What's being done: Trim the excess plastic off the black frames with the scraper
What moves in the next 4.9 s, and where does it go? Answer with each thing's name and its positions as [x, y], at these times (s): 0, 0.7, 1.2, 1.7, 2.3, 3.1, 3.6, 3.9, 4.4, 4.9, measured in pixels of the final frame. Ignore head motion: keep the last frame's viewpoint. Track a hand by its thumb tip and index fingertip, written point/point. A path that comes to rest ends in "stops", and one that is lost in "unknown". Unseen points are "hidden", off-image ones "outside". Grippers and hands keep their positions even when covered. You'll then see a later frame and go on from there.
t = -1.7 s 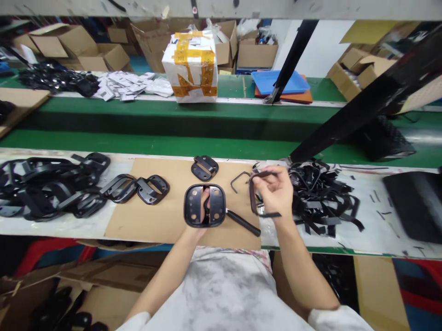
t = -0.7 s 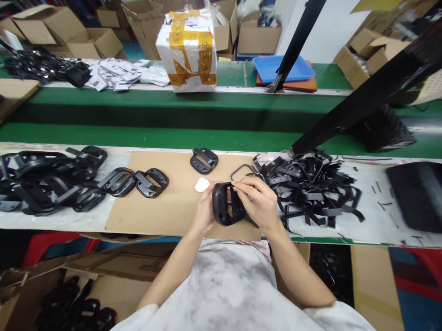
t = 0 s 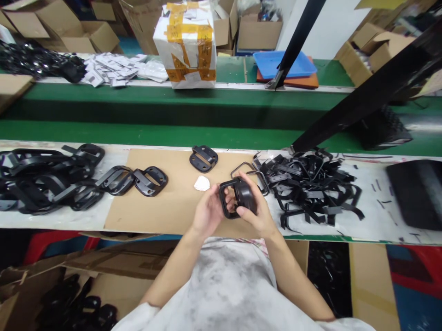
black slotted plastic frame: [244, 197] [246, 196] [238, 195] [223, 202] [197, 203] [214, 182] stops
black U-shaped handle strip: [224, 200] [226, 199] [220, 185] [204, 192] [186, 201] [204, 183] stops
white-wrapped hand tool with black handle: [203, 185] [203, 185] [203, 185] [203, 185] [220, 195] [228, 205] [229, 204] [231, 205] [229, 205] [234, 199]
left hand: [223, 184]/[225, 193] [223, 183]/[229, 194] [225, 199]/[222, 189] unknown
right hand: [235, 210]/[239, 172] [237, 207]/[243, 173] [224, 208]/[231, 175] [211, 217]/[213, 185] [234, 207]/[229, 201] [237, 220]/[232, 210] [237, 221]/[234, 210] [239, 221]/[236, 209] [235, 220]/[233, 211] [240, 217]/[238, 206]

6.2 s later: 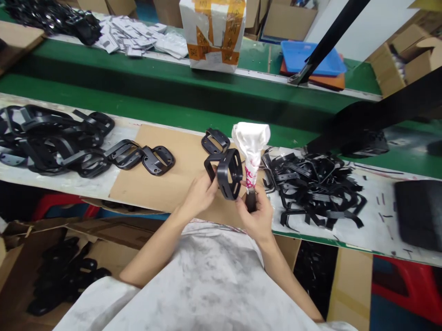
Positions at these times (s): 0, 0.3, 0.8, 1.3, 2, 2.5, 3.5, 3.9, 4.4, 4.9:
black slotted plastic frame: [230, 174] [219, 175] [217, 174] [218, 173] [218, 173] [215, 172] [242, 175] [228, 185] [222, 173] [223, 173]
black U-shaped handle strip: [211, 164] [209, 173] [205, 174] [207, 174] [207, 173] [193, 163] [218, 176] [209, 185] [212, 171] [213, 172]
white-wrapped hand tool with black handle: [251, 175] [252, 188] [229, 196] [232, 194] [229, 195] [257, 177] [266, 169] [243, 176] [245, 197] [240, 193]
left hand: [220, 171]/[224, 176] [204, 172]/[205, 165] [204, 176]/[205, 163] [204, 175]/[204, 160] [204, 175]/[203, 159] [215, 163]/[224, 168] [219, 178]/[214, 165] [216, 168]/[219, 164] [207, 174]/[208, 158] [207, 175]/[206, 155]
right hand: [237, 197]/[239, 185] [253, 208]/[251, 195] [234, 213]/[232, 198] [238, 212]/[235, 199] [238, 212]/[238, 198] [237, 201]/[243, 187] [242, 194]/[247, 197] [227, 195]/[233, 202] [247, 216]/[243, 206] [245, 210]/[243, 198]

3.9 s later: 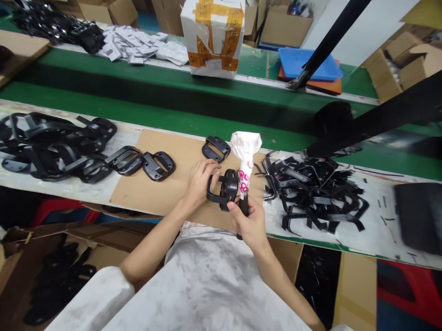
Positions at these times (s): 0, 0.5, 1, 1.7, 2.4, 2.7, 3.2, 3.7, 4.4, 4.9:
black slotted plastic frame: [229, 189] [223, 177] [224, 177] [224, 174] [224, 197] [224, 215] [233, 218] [230, 208] [92, 204] [10, 191]
black U-shaped handle strip: [211, 189] [213, 175] [214, 176] [214, 174] [203, 192] [195, 206] [208, 205] [214, 204] [83, 207] outside
white-wrapped hand tool with black handle: [244, 181] [246, 201] [241, 197] [240, 196] [238, 194] [240, 198] [220, 176] [220, 176] hidden hidden
left hand: [217, 173]/[220, 169] [208, 178]/[209, 162] [208, 179]/[207, 159] [207, 178]/[205, 158] unknown
right hand: [229, 200]/[234, 207] [248, 221]/[245, 210] [246, 214]/[244, 202] [241, 214]/[241, 202] [245, 211]/[244, 197] [241, 204]/[237, 194] [236, 196]/[228, 187] [236, 197]/[230, 188] unknown

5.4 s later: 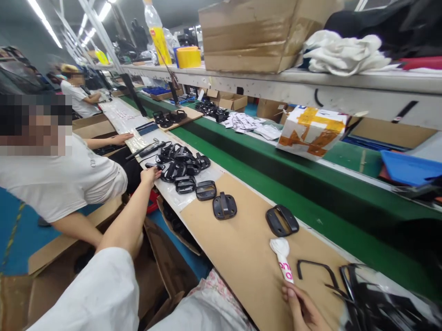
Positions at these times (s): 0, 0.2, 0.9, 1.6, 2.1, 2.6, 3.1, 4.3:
white-wrapped hand tool with black handle: [285, 270] [290, 268] [307, 281] [319, 292] stops
black slotted plastic frame: [282, 221] [282, 221] [285, 220] [281, 257] [290, 262] [287, 268] [310, 302] [321, 315]
black U-shaped handle strip: [314, 264] [314, 264] [314, 264] [321, 261] [284, 255] [277, 259] [286, 275] [298, 282]
left hand: [158, 165]/[158, 168] [159, 165]/[153, 165] [290, 215]/[295, 213] [285, 248]/[284, 249] [284, 236]/[284, 253] [288, 243]/[288, 251] [304, 259]/[299, 279] [316, 288]/[308, 280]
right hand: [287, 288]/[283, 283] [288, 287]/[281, 282] [295, 290]/[285, 280] [323, 277]/[319, 275] [305, 304]/[293, 286] [296, 305]/[280, 286] outside/[347, 282] [301, 309]/[331, 277]

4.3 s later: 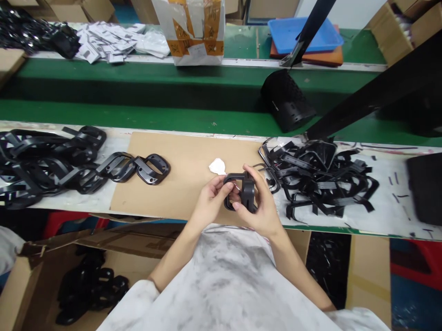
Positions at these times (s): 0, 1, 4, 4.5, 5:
black slotted plastic frame: [247, 193] [245, 192] [207, 172] [256, 170] [259, 166]
black U-shaped handle strip: [229, 186] [226, 186] [189, 179] [223, 172] [225, 168]
left hand: [235, 182]/[234, 180] [235, 181]/[235, 179] [183, 163]/[187, 170] [214, 165]/[227, 180] [224, 179]/[232, 186]
right hand: [233, 202]/[243, 166] [230, 201]/[243, 171] [309, 183]/[302, 173] unknown

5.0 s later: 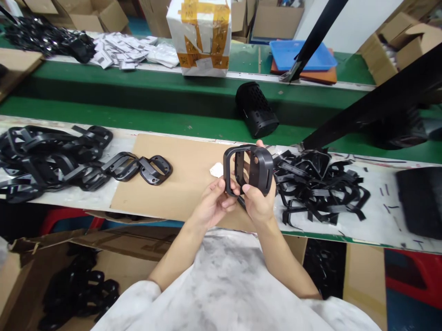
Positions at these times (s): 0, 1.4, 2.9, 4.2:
black slotted plastic frame: [258, 170] [217, 179] [222, 167] [204, 163]
black U-shaped handle strip: [227, 170] [200, 168] [211, 166] [183, 157]
left hand: [226, 180]/[232, 187] [211, 177]/[210, 181] [208, 169]/[209, 152] [208, 161]/[217, 161]
right hand: [242, 182]/[257, 144] [209, 198]/[224, 156] [234, 198]/[228, 202] unknown

